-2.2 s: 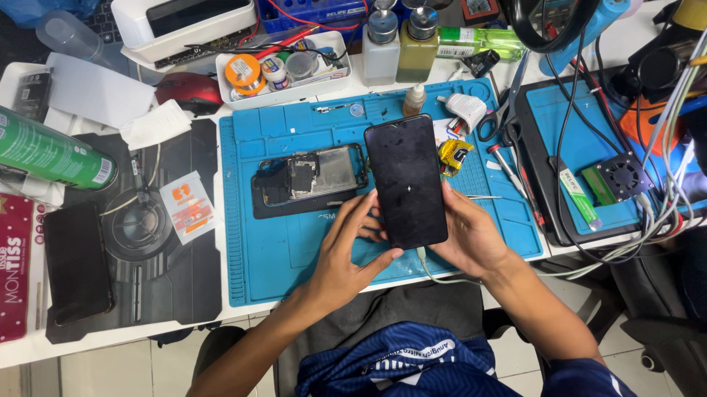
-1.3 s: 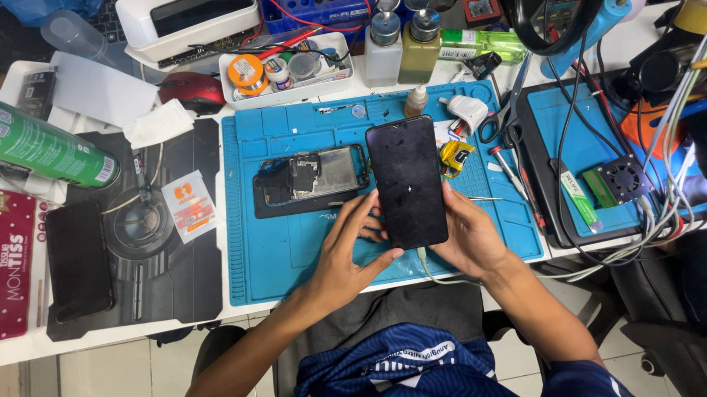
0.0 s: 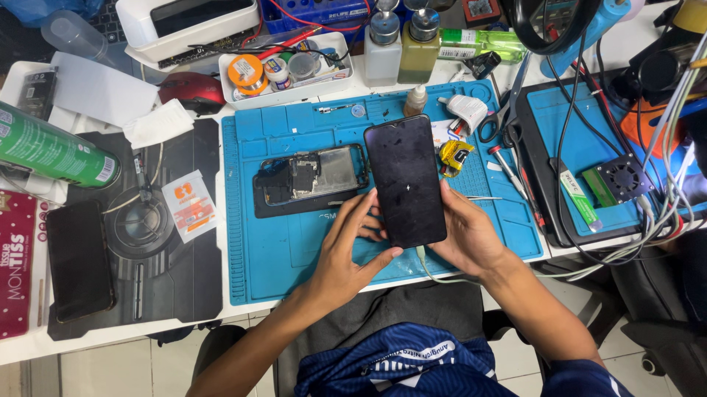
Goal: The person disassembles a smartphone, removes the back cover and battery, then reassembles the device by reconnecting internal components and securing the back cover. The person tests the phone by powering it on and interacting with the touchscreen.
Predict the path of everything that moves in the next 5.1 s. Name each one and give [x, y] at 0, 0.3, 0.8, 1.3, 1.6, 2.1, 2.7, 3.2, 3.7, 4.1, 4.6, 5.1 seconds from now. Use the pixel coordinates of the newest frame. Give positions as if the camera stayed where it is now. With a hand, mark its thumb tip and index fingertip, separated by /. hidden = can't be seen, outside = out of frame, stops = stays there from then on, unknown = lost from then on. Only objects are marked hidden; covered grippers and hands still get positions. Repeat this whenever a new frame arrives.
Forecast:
black Vivo smartphone: [405, 182] [406, 182] [406, 183] [407, 183] [406, 183] [406, 183] [407, 185] [406, 186] [404, 188] [406, 189] [403, 204] [419, 224]
pale green charging cable: [423, 262] [424, 261] [424, 262] [424, 263] [423, 263] [423, 263] [424, 265] [424, 266] [423, 267] [422, 268] [414, 301] [424, 310]
left hand: [401, 253]/[374, 189] [400, 252]/[374, 187] [401, 253]/[374, 189] [400, 254]/[374, 189] [399, 253]/[374, 189] [399, 253]/[372, 188] [399, 254]/[374, 189] [399, 255]/[373, 191] [398, 256]/[371, 193] [399, 257]/[372, 194] [415, 280]/[375, 194] [418, 301]/[398, 207]
right hand: [443, 182]/[399, 183] [445, 181]/[401, 184] [445, 182]/[401, 184] [444, 183]/[400, 185] [445, 184]/[400, 186] [444, 184]/[399, 185] [444, 185]/[399, 186] [445, 186]/[402, 188] [443, 190]/[400, 191] [444, 190]/[401, 191] [423, 225]/[410, 189] [430, 252]/[451, 168]

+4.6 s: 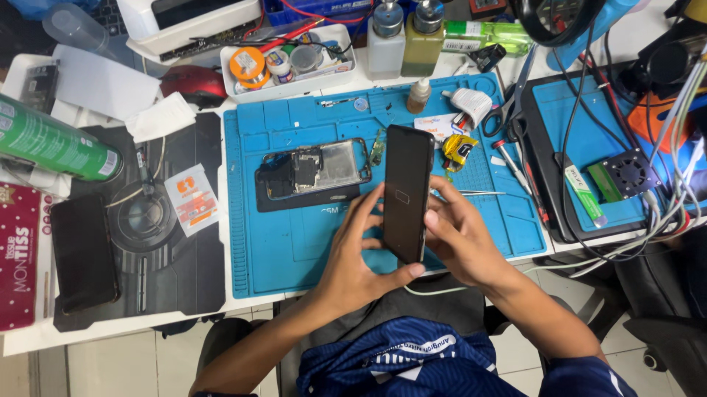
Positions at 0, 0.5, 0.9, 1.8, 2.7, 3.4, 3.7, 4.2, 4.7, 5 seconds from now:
black Vivo smartphone: [408, 194] [424, 215] [430, 221] stops
pale green charging cable: [418, 292] [429, 303] [437, 299] stops
left hand: [419, 272]/[378, 183] [423, 294]/[402, 197] [424, 298]/[403, 201] stops
right hand: [428, 216]/[414, 179] [435, 244]/[458, 157] [447, 254]/[450, 164] [444, 257]/[449, 167] [439, 260]/[446, 171] stops

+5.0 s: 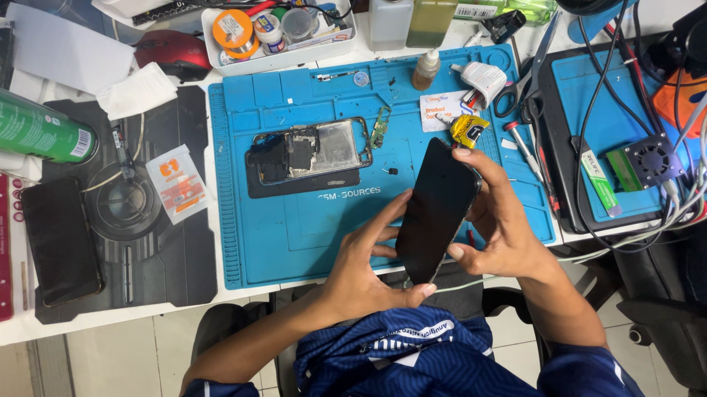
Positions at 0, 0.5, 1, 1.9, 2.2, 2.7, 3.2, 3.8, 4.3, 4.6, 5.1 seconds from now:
black Vivo smartphone: [437, 213] [437, 214] [437, 213] [436, 213] [436, 213] [410, 200] [435, 171] [419, 174] [388, 176] [368, 202] [362, 233]
pale green charging cable: [445, 290] [445, 291] [445, 290] [444, 291] [444, 291] [429, 300] [490, 259] [494, 252] [485, 226] [514, 235] [494, 227]
left hand: [429, 296]/[406, 189] [429, 296]/[406, 189] [430, 295]/[406, 189] [429, 295]/[405, 189] [430, 295]/[406, 189] [426, 281]/[381, 181] [394, 240]/[368, 168] [310, 184]/[291, 127] [290, 182]/[307, 152] [328, 233]/[312, 160] [319, 275]/[317, 209]
right hand: [446, 251]/[460, 154] [445, 250]/[461, 153] [445, 252]/[461, 154] [445, 251]/[459, 156] [446, 251]/[458, 157] [434, 265]/[442, 137] [494, 181]/[420, 160] [483, 179]/[397, 156] [446, 193]/[388, 124] [420, 237]/[378, 119] [393, 265]/[356, 177]

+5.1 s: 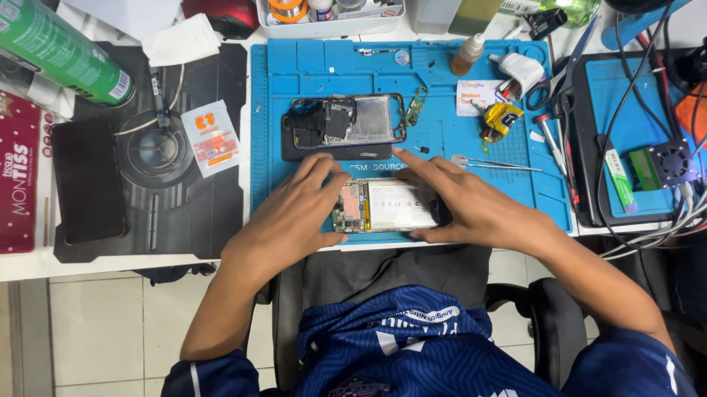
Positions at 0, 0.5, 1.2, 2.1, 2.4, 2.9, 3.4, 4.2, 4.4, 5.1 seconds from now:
black Vivo smartphone: [389, 205] [377, 203] [382, 199] [374, 203] [374, 204] [374, 209] [377, 206] [366, 206] [367, 203] [417, 163]
pale green charging cable: [530, 213] [510, 206] [441, 195] [437, 200] [435, 204] [436, 210] [462, 202] [476, 184] stops
left hand: [339, 243]/[344, 176] [334, 238]/[337, 180] [363, 237]/[355, 167] [427, 225]/[418, 189] [425, 227]/[419, 191] [427, 229]/[419, 193] [420, 230]/[415, 184] [326, 248]/[330, 168] [335, 237]/[336, 163] [389, 128]/[351, 129]
right hand: [417, 240]/[394, 147] [406, 235]/[388, 162] [445, 211]/[446, 193] [440, 208]/[438, 192] [439, 212]/[440, 198] [438, 219]/[435, 199] [462, 209]/[461, 194] [402, 241]/[391, 171] [390, 233]/[377, 171] [451, 160]/[406, 144]

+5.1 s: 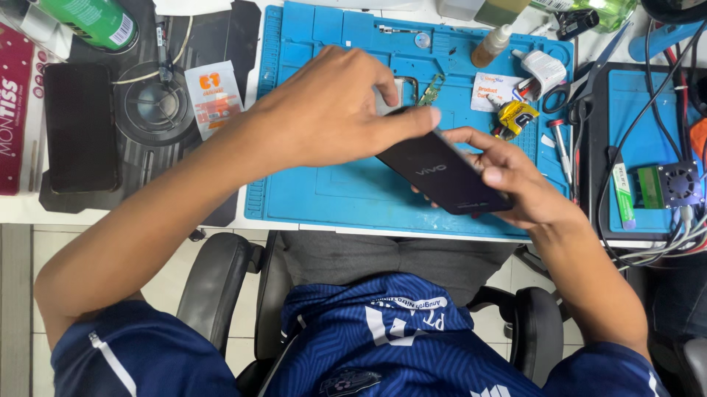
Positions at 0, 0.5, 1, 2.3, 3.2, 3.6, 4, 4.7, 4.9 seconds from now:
black Vivo smartphone: [444, 165] [385, 189] [380, 185] [362, 192] [362, 192] [362, 192] [364, 194] stops
phone midframe with silver plate: [400, 93] [400, 93] [400, 93] [329, 93] [317, 118] [354, 174] [366, 192] stops
black motherboard cover with flap: [346, 102] [346, 102] [350, 98] [293, 99] [250, 144] stops
left hand: [425, 128]/[378, 118] [336, 218]/[354, 146] [343, 127]/[362, 68] [298, 132]/[269, 60] [287, 119]/[316, 106] [308, 213]/[318, 150] [327, 223]/[328, 203] [337, 230]/[337, 206] [336, 230]/[337, 204]
right hand: [486, 172]/[432, 141] [406, 224]/[407, 157] [398, 224]/[395, 156] [330, 108]/[319, 81] [370, 128]/[343, 104] [389, 214]/[368, 147] [386, 225]/[386, 166] [383, 231]/[387, 165] [384, 233]/[388, 166]

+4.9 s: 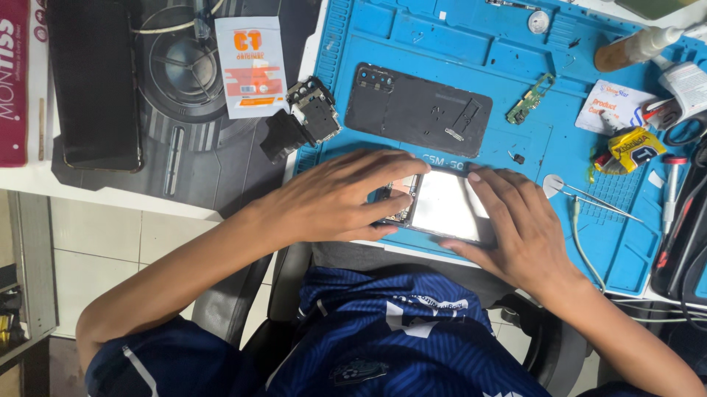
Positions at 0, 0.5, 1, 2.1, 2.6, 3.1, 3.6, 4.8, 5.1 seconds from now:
black motherboard cover with flap: [312, 112] [312, 112] [312, 112] [312, 112] [312, 112] [312, 112] [320, 118] [354, 174] [353, 170]
white and orange sachet: [251, 67] [251, 67] [251, 67] [251, 67] [251, 67] [251, 67] [275, 50] [275, 62] [275, 62]
left hand: [392, 234]/[398, 204] [394, 231]/[398, 201] [394, 234]/[396, 202] [391, 234]/[393, 203] [392, 233]/[387, 208] [396, 243]/[398, 200] [329, 149]/[304, 54] [345, 154]/[351, 146] [337, 153]/[354, 130]

